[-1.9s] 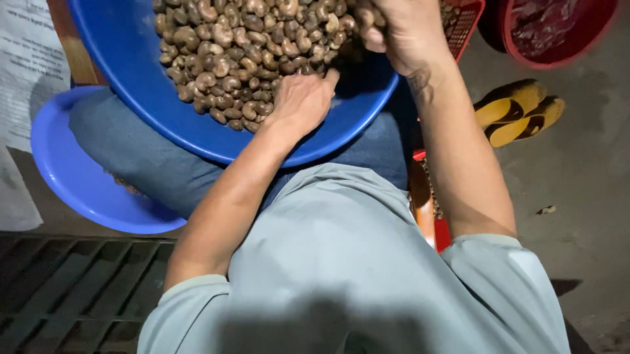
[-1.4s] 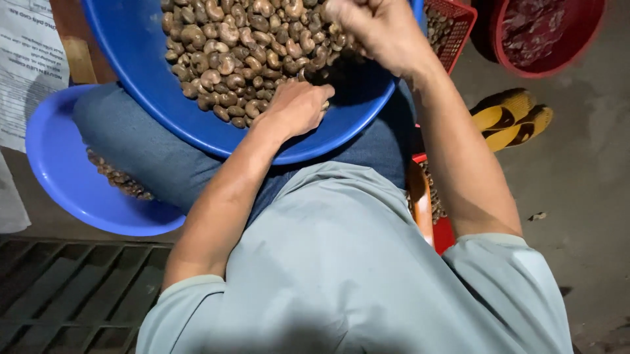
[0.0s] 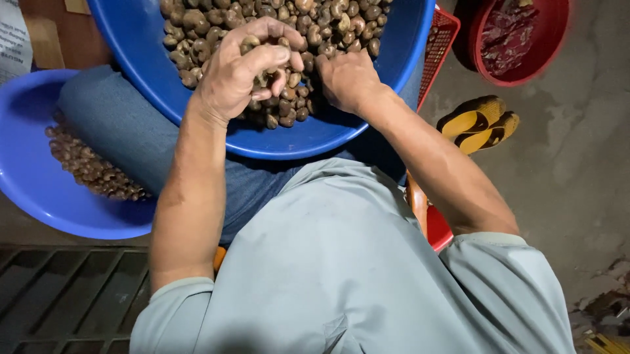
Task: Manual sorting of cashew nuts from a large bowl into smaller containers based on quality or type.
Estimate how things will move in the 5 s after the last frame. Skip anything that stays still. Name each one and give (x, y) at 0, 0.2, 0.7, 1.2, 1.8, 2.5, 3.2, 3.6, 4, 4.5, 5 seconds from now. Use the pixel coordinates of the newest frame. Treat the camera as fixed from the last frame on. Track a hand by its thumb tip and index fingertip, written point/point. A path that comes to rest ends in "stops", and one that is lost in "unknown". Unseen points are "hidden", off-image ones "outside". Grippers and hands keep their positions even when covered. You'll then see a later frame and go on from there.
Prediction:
handful of cashew nuts: hidden hidden hidden (335, 59) hidden hidden hidden (347, 69) (387, 29) (347, 51) (293, 85)
handful of cashew nuts: (260, 57) (266, 51) (279, 70) (272, 61) (275, 67) (279, 67) (272, 68) (281, 79) (277, 65) (271, 44) hidden
left hand: (283, 55)/(297, 40) (293, 53)/(290, 41) (305, 80)/(299, 75) (294, 58)/(298, 67) (288, 72)/(279, 75) (290, 72)/(289, 82) (297, 78)/(290, 78) (291, 88)/(297, 79) (306, 90)/(301, 95) (300, 35)/(294, 44) (317, 82)/(305, 44)
right hand: (331, 83)/(331, 67) (333, 95)/(341, 84) (308, 99)/(303, 87) (332, 68)/(325, 50) (327, 93)/(332, 83) (313, 76)/(322, 71) (326, 107)/(332, 100) (327, 56)/(331, 57) outside/(374, 5) (356, 0)/(329, 26) (295, 63)/(290, 59)

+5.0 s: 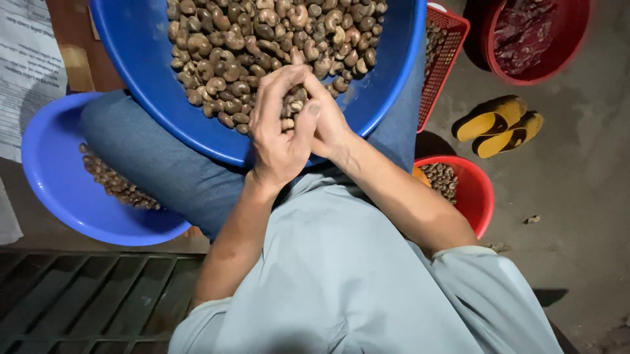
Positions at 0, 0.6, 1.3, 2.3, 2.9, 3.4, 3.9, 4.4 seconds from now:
handful of cashew nuts: (293, 104) (457, 158) (450, 185) hidden hidden hidden hidden hidden
left hand: (314, 103)/(300, 68) (327, 57)/(325, 25) (318, 65)/(321, 51) (272, 85)/(285, 89) (297, 64)/(294, 81) (305, 79)/(302, 79) (285, 41)/(292, 44) (282, 31)/(288, 40)
right hand: (297, 81)/(292, 77) (468, 140)/(452, 147) (439, 195)/(453, 186) (329, 84)/(324, 59) (337, 49)/(326, 36) (336, 80)/(334, 61) (323, 88)/(316, 70) (327, 99)/(315, 77)

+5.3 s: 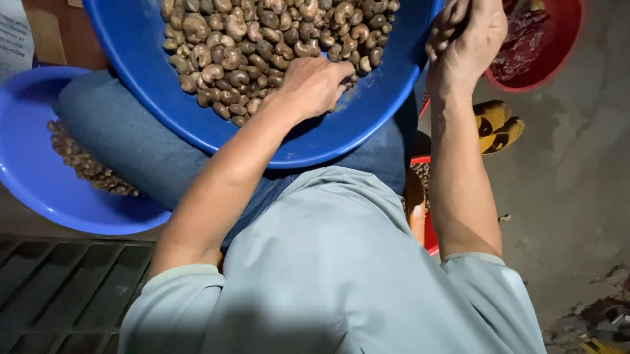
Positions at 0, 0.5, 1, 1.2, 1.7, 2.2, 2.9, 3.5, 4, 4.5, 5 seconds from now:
handful of cashew nuts: hidden hidden (319, 74) (309, 56) hidden hidden (315, 66) (283, 67) (256, 67) (280, 72) (282, 82)
left hand: (336, 88)/(340, 80) (347, 78)/(339, 88) (331, 63)/(345, 62) (325, 40)/(326, 53) (315, 80)/(323, 74) (319, 78)/(318, 80) (340, 47)/(340, 56) (331, 65)/(331, 57) (281, 46)/(282, 38) (295, 80)/(294, 79) (309, 93)/(295, 101)
right hand: outside/(459, 27) outside/(448, 31) (412, 1)/(409, 5) (359, 50)/(363, 44) (349, 58)/(349, 53) (341, 59)/(353, 52) (436, 12)/(410, 15) (381, 20)/(378, 38) (360, 65)/(367, 73) (348, 80)/(360, 72) (355, 83)/(365, 81)

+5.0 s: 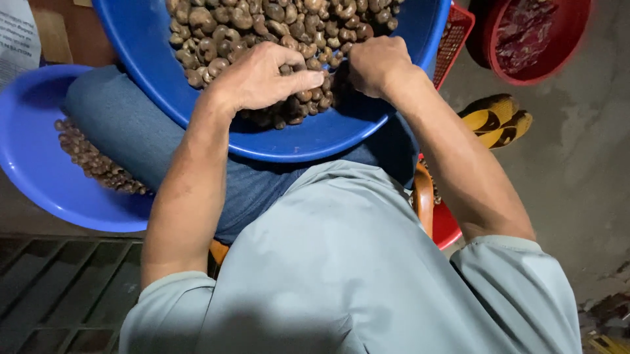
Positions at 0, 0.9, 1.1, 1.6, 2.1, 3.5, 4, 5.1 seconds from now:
handful of cashew nuts: hidden hidden hidden (449, 8) hidden (416, 25) hidden (419, 10)
handful of cashew nuts: (288, 70) (291, 67) (291, 66) (303, 57) (313, 48) hidden hidden hidden
left hand: (316, 81)/(301, 89) (307, 74)/(293, 75) (305, 74)/(298, 69) (326, 65)/(332, 59) (317, 58)/(312, 55) (338, 80)/(331, 84) (333, 74)/(328, 76) (344, 58)/(348, 57)
right hand: (361, 73)/(372, 72) (348, 108)/(368, 102) (342, 111)/(367, 105) outside (366, 61)/(370, 58) outside/(403, 6) (371, 53)/(374, 59) outside

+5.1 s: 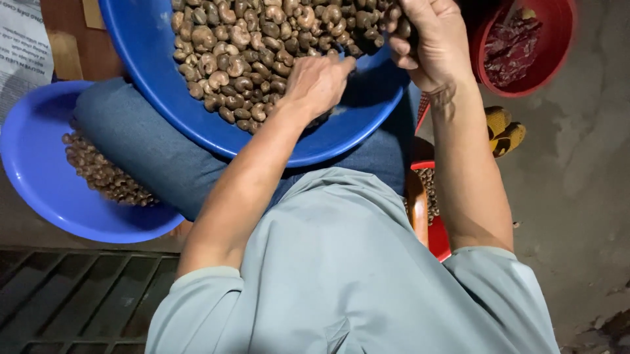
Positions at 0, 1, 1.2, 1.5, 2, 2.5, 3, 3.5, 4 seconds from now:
handful of cashew nuts: (404, 28) hidden hidden hidden (343, 86) (293, 88) (357, 111) (443, 199) hidden
handful of cashew nuts: hidden (307, 59) (273, 59) (248, 61) (239, 50) hidden hidden hidden hidden
left hand: (337, 71)/(341, 70) (321, 65)/(319, 66) (292, 51)/(295, 54) (239, 38)/(259, 35) (258, 33)/(261, 28) (319, 84)/(313, 61) (275, 61)/(277, 42) (302, 97)/(310, 80) (302, 99)/(316, 83)
right hand: outside/(396, 17) (361, 60)/(363, 57) (363, 60)/(364, 54) (360, 57)/(366, 58) (333, 56)/(320, 66) (308, 50)/(277, 61) (361, 70)/(337, 95) (432, 187)/(432, 199) (417, 213)/(419, 199)

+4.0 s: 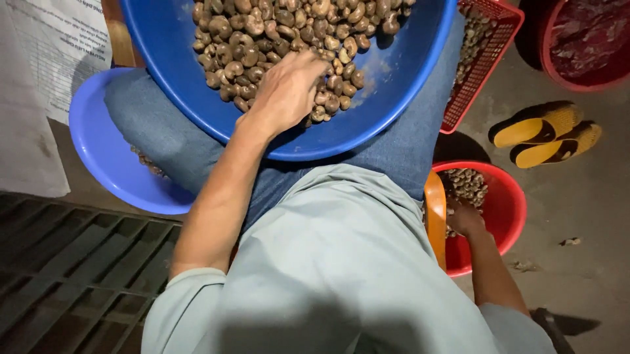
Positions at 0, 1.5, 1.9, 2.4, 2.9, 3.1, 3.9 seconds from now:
handful of cashew nuts: hidden (234, 16) (227, 21) (249, 20) (269, 19) (251, 23) hidden
left hand: (308, 83)/(323, 67) (228, 17)/outside (245, 16)/(248, 11) (307, 39)/(299, 42) (288, 22)/(288, 15) (251, 7)/outside (300, 25)/(301, 23)
right hand: (441, 212)/(447, 197) (314, 81)/(303, 60) (308, 100)/(293, 71) (321, 104)/(324, 95) (323, 64)/(317, 41) (321, 47)/(314, 21) (328, 76)/(339, 57)

